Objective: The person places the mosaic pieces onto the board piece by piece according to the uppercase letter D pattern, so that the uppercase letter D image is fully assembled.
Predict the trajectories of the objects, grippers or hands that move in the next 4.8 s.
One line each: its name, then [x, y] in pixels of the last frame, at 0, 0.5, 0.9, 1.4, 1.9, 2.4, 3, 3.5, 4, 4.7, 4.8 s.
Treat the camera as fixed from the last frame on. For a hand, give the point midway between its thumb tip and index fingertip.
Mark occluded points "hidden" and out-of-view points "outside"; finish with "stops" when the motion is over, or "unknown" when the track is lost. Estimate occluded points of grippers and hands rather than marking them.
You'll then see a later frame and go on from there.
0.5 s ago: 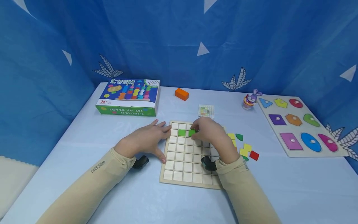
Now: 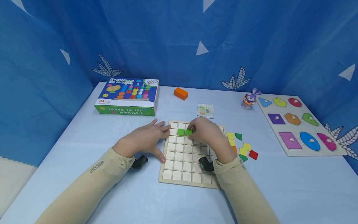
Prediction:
yellow square tile: [230, 136] [230, 136] [230, 136] [230, 136] [230, 136] [230, 135] [231, 136] [231, 132] [218, 129] [197, 133] [196, 133]
right hand: [188, 135] [188, 135] [194, 133] [213, 129] [232, 133] [231, 136] [232, 137] [232, 132] [219, 129] [199, 134] [198, 134]

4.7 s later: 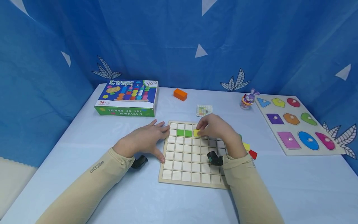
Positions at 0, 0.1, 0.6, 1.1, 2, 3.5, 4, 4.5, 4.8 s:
yellow square tile: [231, 142] [231, 142] [231, 142] [231, 142] [231, 142] [230, 142] [231, 141] [224, 134] [210, 132]
right hand: [198, 134] [197, 134] [197, 136] [197, 137] [217, 133] [232, 143] [233, 142] [224, 134] [211, 131]

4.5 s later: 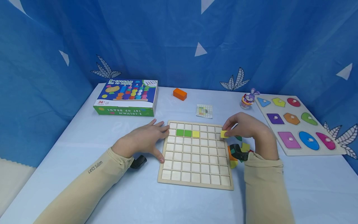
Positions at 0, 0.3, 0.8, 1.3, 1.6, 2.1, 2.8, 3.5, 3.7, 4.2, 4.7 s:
yellow square tile: [224, 134] [210, 132] [190, 135] [179, 139] stops
right hand: [224, 134] [211, 131] [190, 135] [179, 139] [179, 142] [178, 143] [181, 141] [209, 131] [216, 132] [237, 139] [247, 145]

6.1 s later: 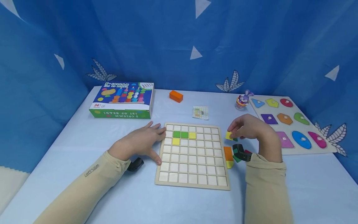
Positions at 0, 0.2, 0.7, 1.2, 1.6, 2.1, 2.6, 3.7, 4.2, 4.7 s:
yellow square tile: [229, 136] [223, 135] [194, 142] [176, 149] stops
right hand: [230, 135] [222, 135] [194, 142] [176, 148] [174, 150] [175, 149] [177, 147] [231, 142] [243, 147] [242, 151]

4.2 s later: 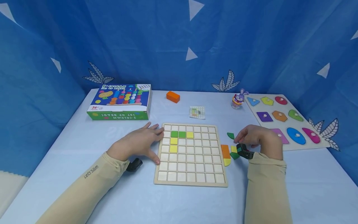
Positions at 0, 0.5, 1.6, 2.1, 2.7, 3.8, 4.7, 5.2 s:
yellow square tile: [234, 149] [233, 149] [226, 140] [199, 143] [173, 154] stops
right hand: [239, 145] [238, 148] [226, 141] [199, 143] [172, 153] [185, 148] [224, 148] [226, 150]

